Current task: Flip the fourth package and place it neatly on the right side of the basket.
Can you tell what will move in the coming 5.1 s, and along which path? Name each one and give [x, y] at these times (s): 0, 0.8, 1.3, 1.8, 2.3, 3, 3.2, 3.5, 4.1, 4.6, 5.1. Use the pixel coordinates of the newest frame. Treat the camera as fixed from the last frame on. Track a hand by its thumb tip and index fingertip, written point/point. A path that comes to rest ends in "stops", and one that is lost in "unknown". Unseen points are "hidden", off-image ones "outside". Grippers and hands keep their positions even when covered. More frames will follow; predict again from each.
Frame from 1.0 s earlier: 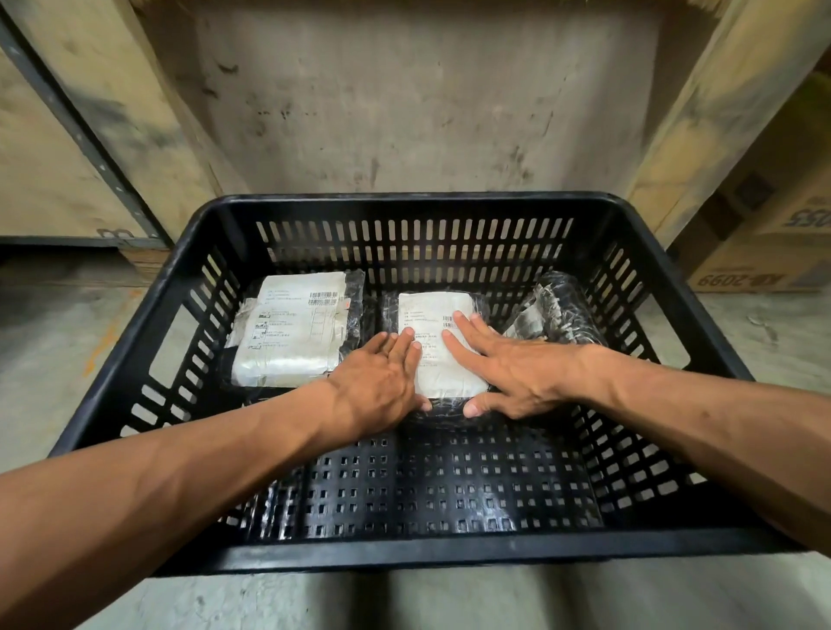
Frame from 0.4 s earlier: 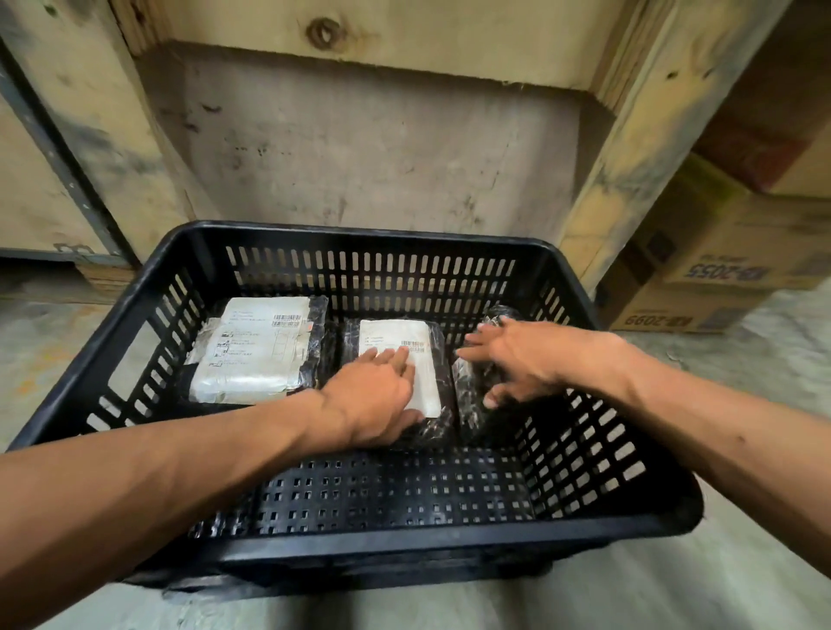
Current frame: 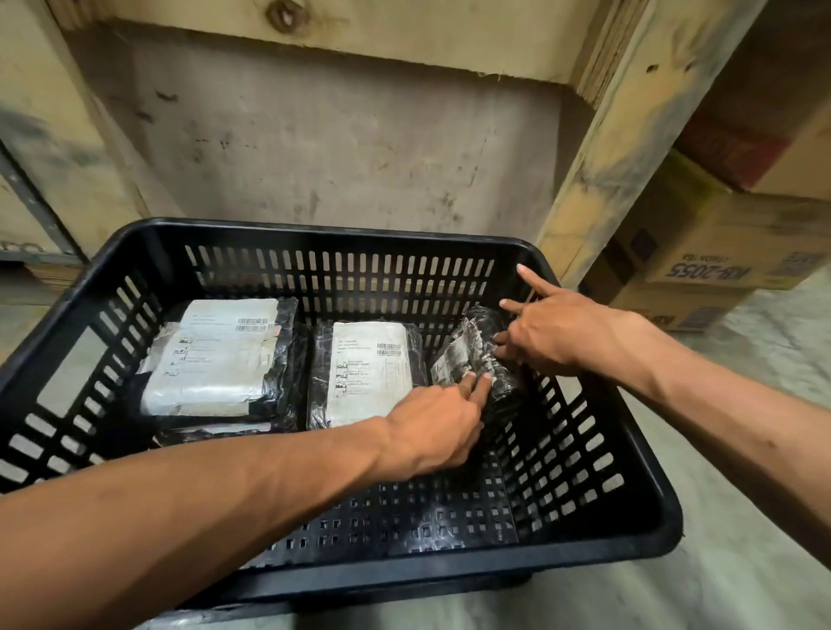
black plastic-wrapped package with white label: [478, 366] [450, 368] [465, 361] [384, 323] [346, 299] [332, 268] [327, 286] [347, 295] [356, 304] [382, 302] [377, 348]
left hand: [476, 413]/[496, 365] [465, 397]/[477, 342] [463, 383]/[463, 330] [355, 305]/[363, 245] [289, 258]/[283, 199] [283, 285]/[299, 197] [282, 287]/[311, 216] [301, 268]/[250, 133] [295, 307]/[326, 246] [353, 315]/[309, 226] [364, 412]/[314, 280]
right hand: [517, 348]/[504, 347] [474, 352]/[415, 338] [480, 326]/[443, 299] [404, 269]/[382, 216] [371, 287]/[368, 236] [388, 278]/[380, 227] [377, 315]/[353, 237] [382, 306]/[386, 279] [411, 323]/[400, 257] [394, 352]/[421, 247] [383, 408]/[413, 297]

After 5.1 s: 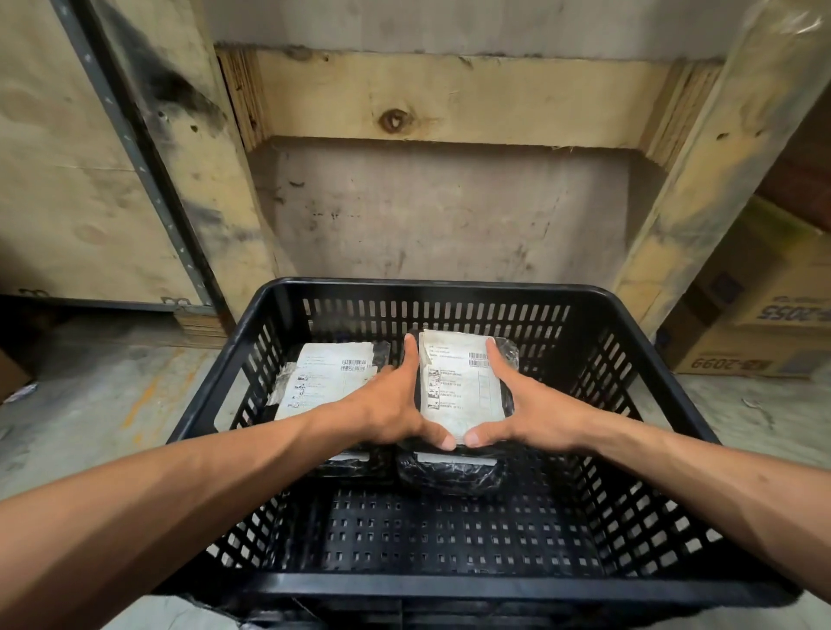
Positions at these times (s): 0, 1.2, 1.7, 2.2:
black plastic-wrapped package with white label: [464, 387] [445, 392] stops
left hand: [456, 447]/[407, 326] [405, 474]/[407, 360] [396, 474]/[397, 358] [391, 473]/[376, 353]
right hand: [472, 444]/[494, 341] [437, 485]/[441, 359] [434, 474]/[435, 360] [438, 473]/[438, 360]

